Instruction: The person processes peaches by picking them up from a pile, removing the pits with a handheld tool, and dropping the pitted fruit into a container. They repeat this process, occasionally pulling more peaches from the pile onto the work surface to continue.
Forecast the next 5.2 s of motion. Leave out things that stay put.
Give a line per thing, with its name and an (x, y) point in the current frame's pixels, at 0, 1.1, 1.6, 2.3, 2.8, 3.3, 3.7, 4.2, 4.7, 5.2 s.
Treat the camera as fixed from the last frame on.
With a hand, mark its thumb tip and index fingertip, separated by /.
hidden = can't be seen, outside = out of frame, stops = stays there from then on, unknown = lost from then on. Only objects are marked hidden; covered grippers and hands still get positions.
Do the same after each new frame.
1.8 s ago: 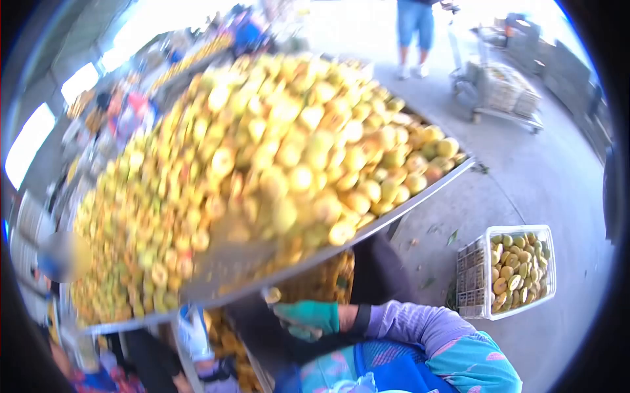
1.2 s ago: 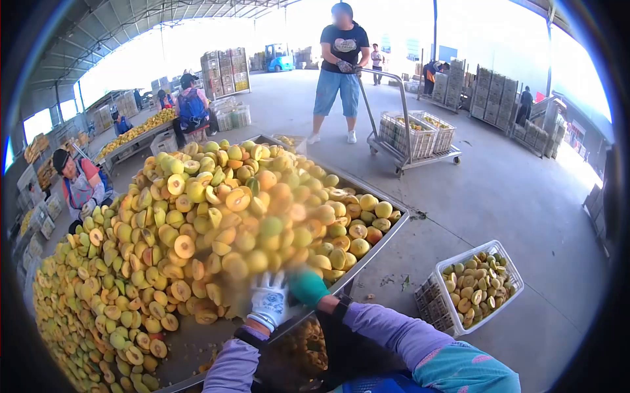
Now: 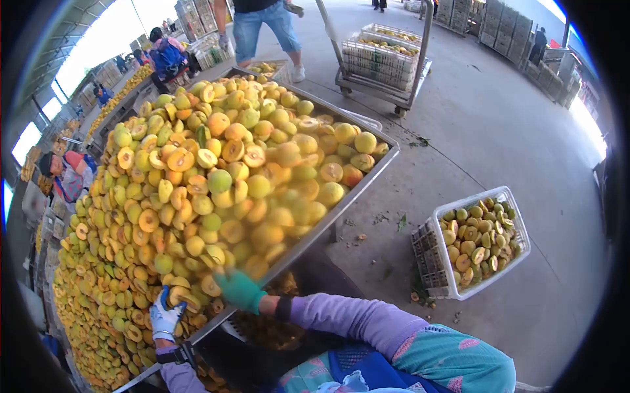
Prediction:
wooden-handled pitting tool: hidden (200, 327) (209, 330) (222, 355) (230, 363) (255, 352) (200, 337) (215, 340) (219, 343) (238, 360)
yellow peach half: (179, 297) (178, 327) (191, 329) (199, 336) (210, 335) hidden hidden hidden hidden hidden
yellow peach half: hidden (171, 329) (171, 329) (171, 329) (171, 329) (171, 329) (180, 335) (201, 336) (207, 334) (221, 335)
left hand: (183, 308)/(165, 288) (163, 327)/(171, 311) (195, 325)/(185, 316) (189, 334)/(194, 318) (194, 323)/(216, 323) (174, 347)/(164, 346) (178, 329)/(174, 322) (203, 332)/(201, 325) (208, 329)/(206, 321) (212, 321)/(223, 322)
right hand: (214, 273)/(220, 277) (201, 335)/(206, 325) (205, 336)/(213, 330) (207, 344)/(219, 356) (212, 341)/(221, 362) (240, 337)/(247, 352) (200, 342)/(207, 338) (214, 345)/(222, 341) (213, 344)/(221, 353) (218, 343)/(230, 361)

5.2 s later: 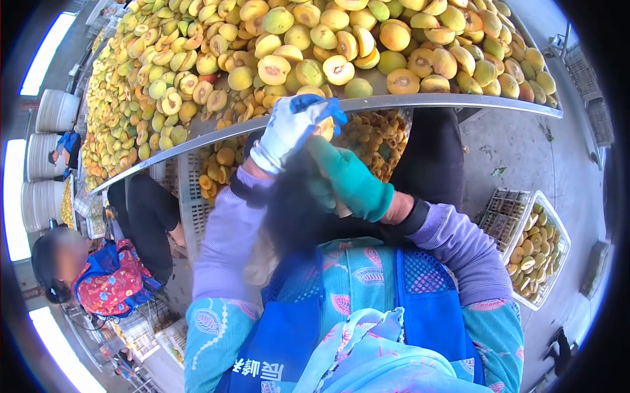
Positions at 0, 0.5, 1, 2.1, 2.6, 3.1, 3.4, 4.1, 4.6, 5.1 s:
wooden-handled pitting tool: (328, 177) (328, 170) (341, 117) (319, 126) (329, 158) (338, 154) (354, 159) (305, 161) (340, 142) (305, 104)
yellow peach half: (324, 128) (238, 149) hidden hidden hidden hidden hidden hidden hidden hidden
yellow peach half: (274, 69) (274, 69) (274, 68) (310, 108) (326, 102) (335, 94) (342, 108) (226, 145) hidden hidden
yellow peach half: hidden hidden hidden hidden hidden hidden hidden hidden (241, 68) (285, 86)
left hand: (327, 100)/(337, 112) (231, 125)/(242, 123) (284, 73)/(272, 57) (318, 102)/(316, 81) (326, 69)/(335, 90) (336, 69)/(342, 80) (352, 82)/(357, 102) (218, 122)/(231, 119) (246, 75)/(248, 58) (257, 66)/(289, 59)
right hand: (317, 134)/(313, 172) (320, 138)/(324, 174) (331, 147)/(329, 120) (319, 130)/(314, 138) (322, 114)/(313, 146) (332, 106)/(319, 143) (344, 106)/(336, 140) (300, 123)/(299, 158) (321, 110)/(320, 135) (298, 105)/(302, 118)

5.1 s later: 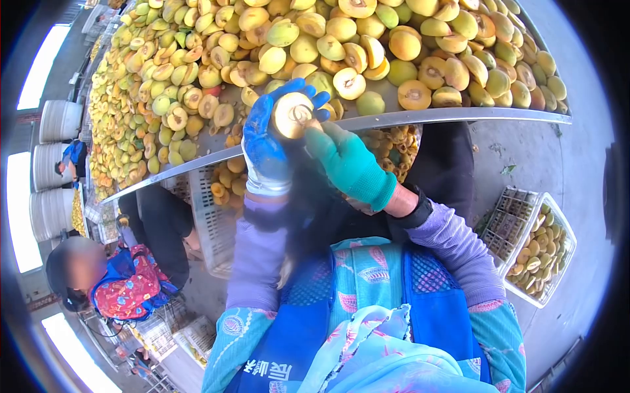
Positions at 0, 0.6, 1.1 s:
wooden-handled pitting tool: (315, 132) (322, 166) (333, 182)
yellow peach half: (293, 115) (307, 118) (322, 125)
left hand: (263, 97)/(296, 84) (294, 99)/(317, 93) (329, 94)/(342, 113)
right hand: (309, 136)/(313, 144) (315, 130)/(310, 165) (322, 136)/(316, 169)

